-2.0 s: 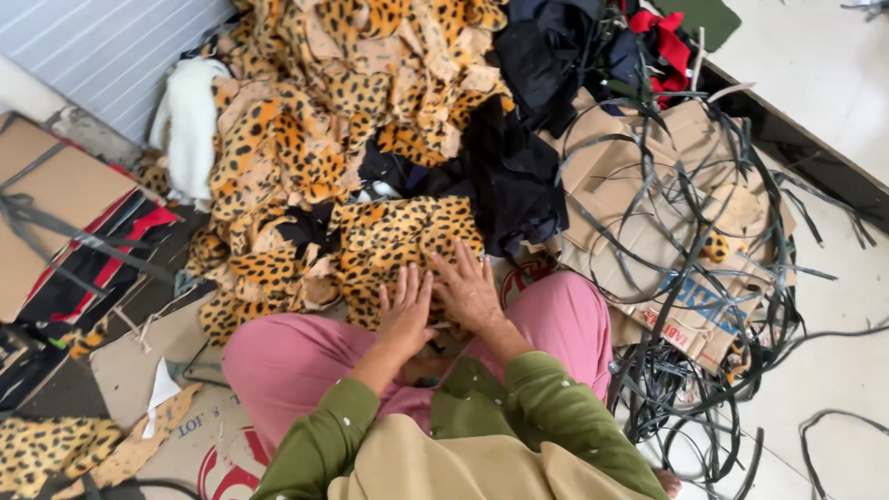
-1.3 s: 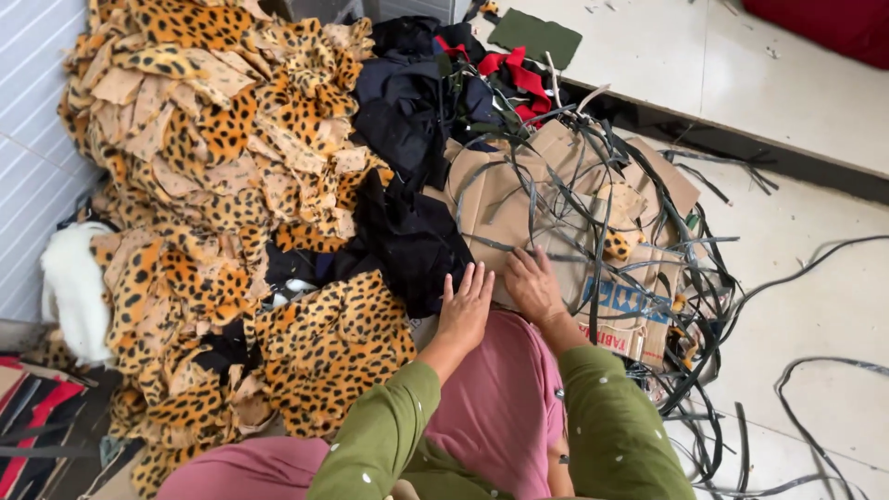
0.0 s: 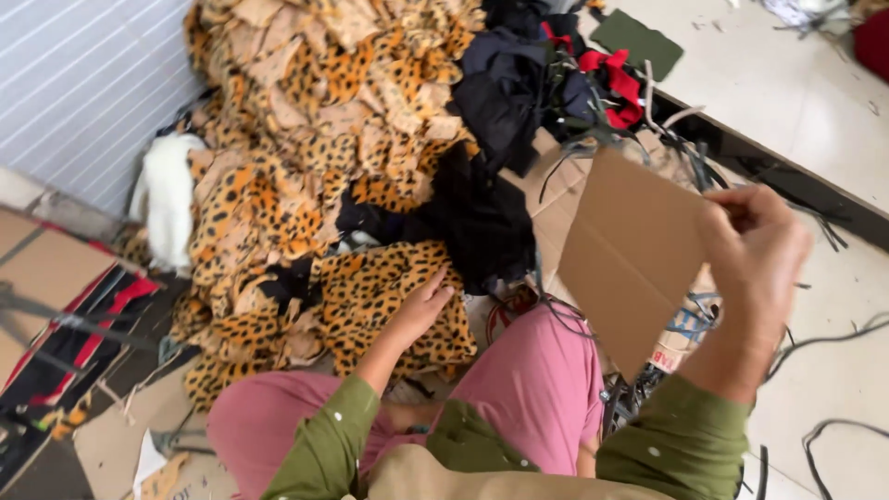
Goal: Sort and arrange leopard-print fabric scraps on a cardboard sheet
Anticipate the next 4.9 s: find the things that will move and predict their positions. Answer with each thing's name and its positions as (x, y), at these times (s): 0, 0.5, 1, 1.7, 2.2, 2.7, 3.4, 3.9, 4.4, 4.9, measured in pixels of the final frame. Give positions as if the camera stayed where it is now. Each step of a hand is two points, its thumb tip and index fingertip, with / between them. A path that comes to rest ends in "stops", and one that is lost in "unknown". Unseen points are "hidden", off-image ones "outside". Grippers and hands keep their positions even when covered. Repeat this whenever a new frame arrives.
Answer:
square cardboard sheet: (632, 257) (391, 304) (382, 309) (381, 305) (390, 309) stops
black plastic strap: (547, 299) (471, 243) (412, 293) hidden hidden hidden hidden hidden hidden hidden
left hand: (453, 290)/(445, 266) (318, 323)/(336, 321) (349, 341)/(319, 316) (378, 353)/(350, 317) (386, 335)/(368, 306) (381, 323)/(370, 296) (383, 318)/(371, 290) (370, 336)/(348, 312) (350, 321)/(330, 301) (313, 206)/(319, 202)
right hand: (714, 212)/(705, 200) (484, 317)/(482, 314) (458, 330)/(475, 309) (587, 226)/(632, 209) (379, 302)/(387, 273) (384, 311)/(380, 285) (381, 306)/(377, 280) (369, 330)/(364, 303) (357, 329)/(345, 303) (355, 142)/(374, 129)

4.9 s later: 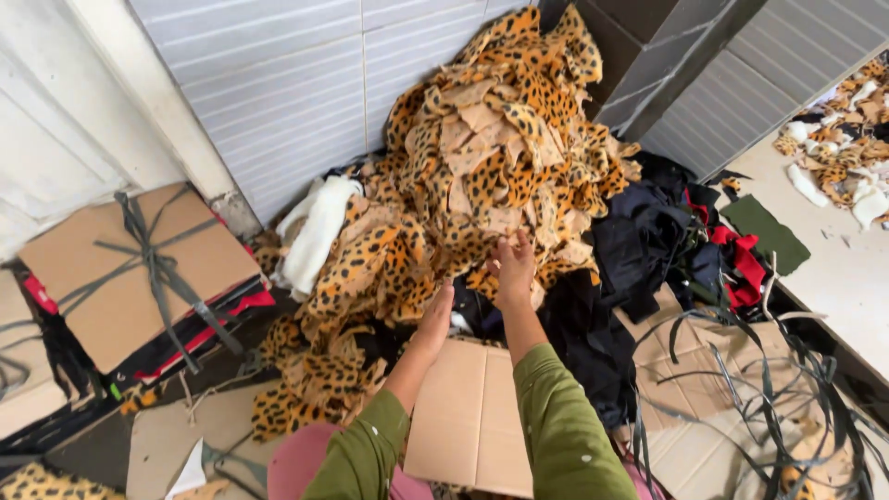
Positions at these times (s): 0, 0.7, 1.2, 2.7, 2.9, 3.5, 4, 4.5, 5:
jagged leopard-print scrap: (506, 250) (380, 349) (447, 420) (446, 411) (445, 418) (439, 404) (441, 416) stops
left hand: (452, 287)/(448, 279) (345, 337)/(356, 336) (419, 415)/(401, 393) (397, 433)/(392, 408) (397, 430)/(392, 405) (447, 435)/(437, 398) (448, 439)/(440, 402) (446, 389)/(436, 353) (454, 318)/(436, 291)
right hand: (502, 240)/(518, 233) (404, 364)/(407, 357) (483, 428)/(494, 411) (453, 444)/(440, 435) (444, 459)/(429, 449) (441, 420)/(444, 388) (443, 419)/(444, 389) (465, 308)/(475, 278) (494, 197)/(487, 184)

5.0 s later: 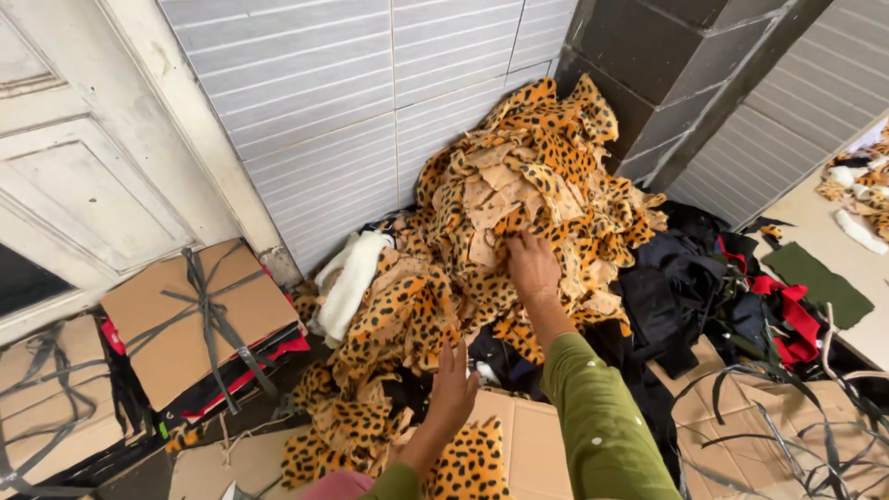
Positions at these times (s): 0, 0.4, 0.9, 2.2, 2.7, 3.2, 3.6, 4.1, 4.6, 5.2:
long leopard-print strip: (515, 225) (404, 308) (371, 427) (513, 482) (516, 475) (514, 471) (515, 472) (513, 476) (517, 458) (506, 463)
left hand: (479, 370)/(462, 341) (395, 419)/(384, 400) (370, 450)/(369, 431) outside outside outside outside outside outside/(475, 489) (464, 498)/(450, 460)
right hand: (518, 250)/(511, 238) (414, 337)/(409, 328) (404, 429)/(398, 381) (526, 419)/(535, 394) (522, 411)/(526, 389) (517, 406)/(520, 383) (518, 404)/(520, 381) (506, 468)/(513, 435) outside/(484, 466) (474, 475)/(480, 440)

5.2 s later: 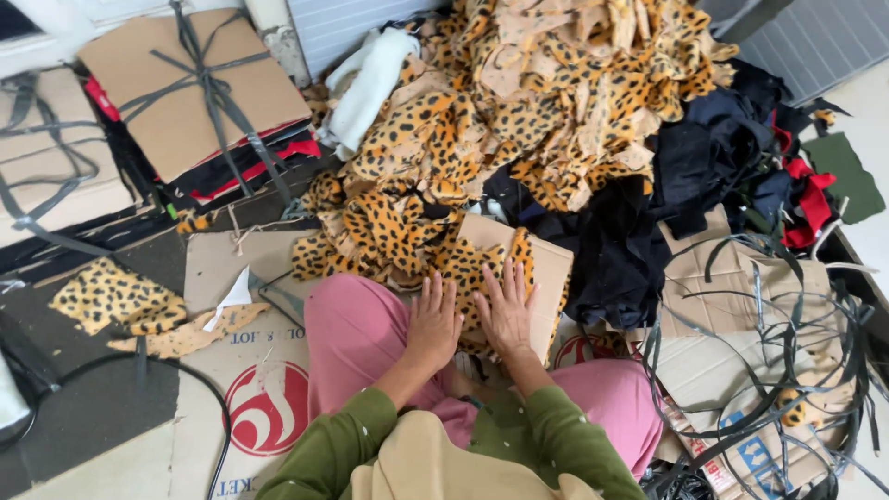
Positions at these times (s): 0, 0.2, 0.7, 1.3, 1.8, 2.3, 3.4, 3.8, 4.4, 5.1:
narrow leopard-print strip: hidden hidden (401, 246) (407, 304) (514, 301) (534, 302) (547, 287) (547, 287) (547, 278) (547, 278)
left hand: (462, 309)/(453, 279) (438, 295)/(426, 266) (398, 275)/(384, 266) (406, 316)/(407, 300) (498, 350)/(498, 334) (509, 364)/(514, 352) (481, 351)/(491, 333) (480, 344)/(491, 323) (486, 332)/(489, 308) (397, 222)/(387, 189)
right hand: (474, 294)/(483, 266) (424, 270)/(426, 259) (413, 252)/(411, 233) (421, 279)/(408, 278) (524, 263)/(530, 242) (545, 261)/(559, 235) (518, 334)/(530, 321) (523, 346)/(526, 326) (486, 323)/(494, 309) (412, 200)/(412, 185)

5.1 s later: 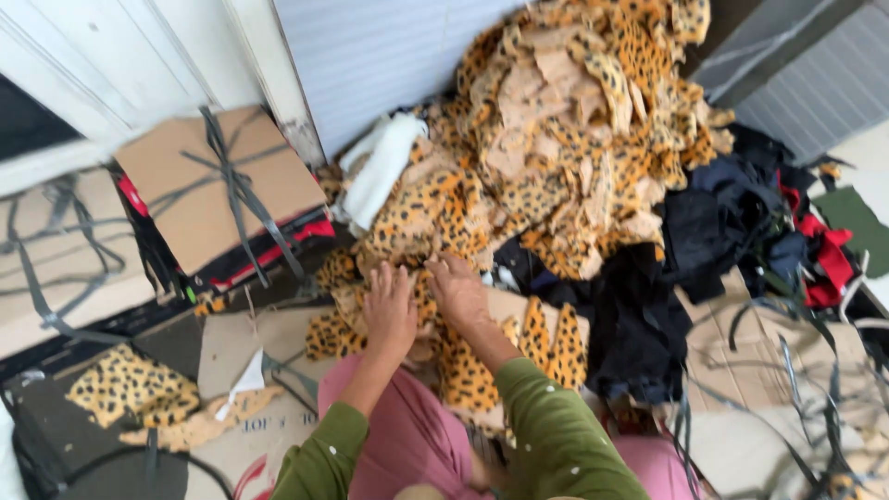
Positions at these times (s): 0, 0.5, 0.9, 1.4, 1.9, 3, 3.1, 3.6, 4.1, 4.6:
wide leopard-print scrap: hidden (434, 196) (441, 327) (463, 410) (495, 429) (504, 372) (503, 367) (498, 346) (502, 344) (493, 346)
left hand: (414, 302)/(403, 269) (394, 281)/(376, 251) (398, 307)/(403, 295) (450, 404)/(446, 367) (465, 410)/(471, 375) (487, 360)/(492, 325) (483, 343)/(489, 310) (478, 306)/(474, 274) (465, 329)/(460, 301) (443, 347)/(444, 323)
right hand: (428, 277)/(428, 262) (412, 215)/(418, 206) (456, 271)/(451, 274) (478, 380)/(472, 362) (550, 402)/(515, 387) (532, 355)/(537, 347) (532, 346)/(538, 338) (534, 320)/(539, 316) (539, 361)/(553, 338) (525, 343)/(517, 332)

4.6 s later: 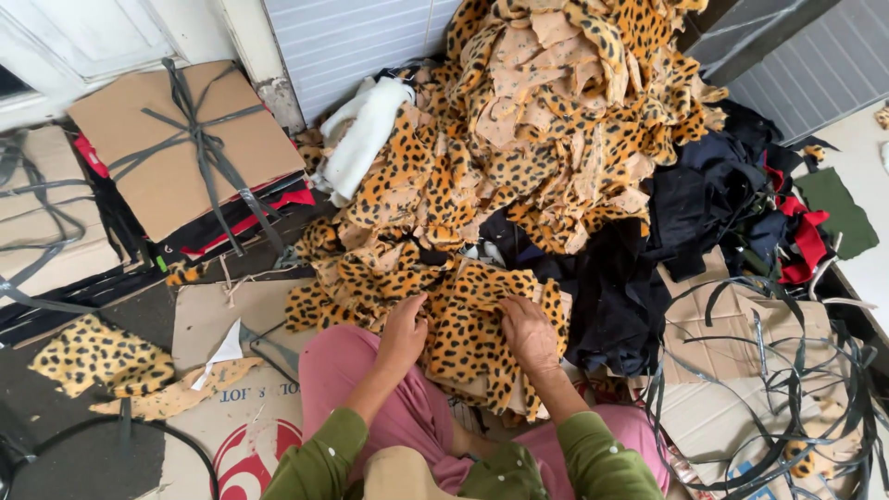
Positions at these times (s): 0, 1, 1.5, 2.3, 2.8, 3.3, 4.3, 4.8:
wide leopard-print scrap: (475, 317) (494, 309) (487, 312) stops
small leopard-print scrap: hidden hidden hidden hidden (357, 273) (357, 262) (484, 383) (518, 389)
left hand: (425, 317)/(426, 293) (489, 330)/(488, 298) (456, 332)/(450, 299) (370, 242)/(362, 196) (325, 283)/(309, 261) (330, 309)/(321, 283) (488, 361)/(495, 341) (519, 392)/(505, 361)
right hand: (507, 314)/(500, 303) (491, 333)/(497, 306) (491, 332)/(498, 306) (387, 220)/(378, 173) (367, 316)/(349, 299) (375, 255)/(382, 252) (489, 403)/(489, 407) (531, 358)/(538, 362)

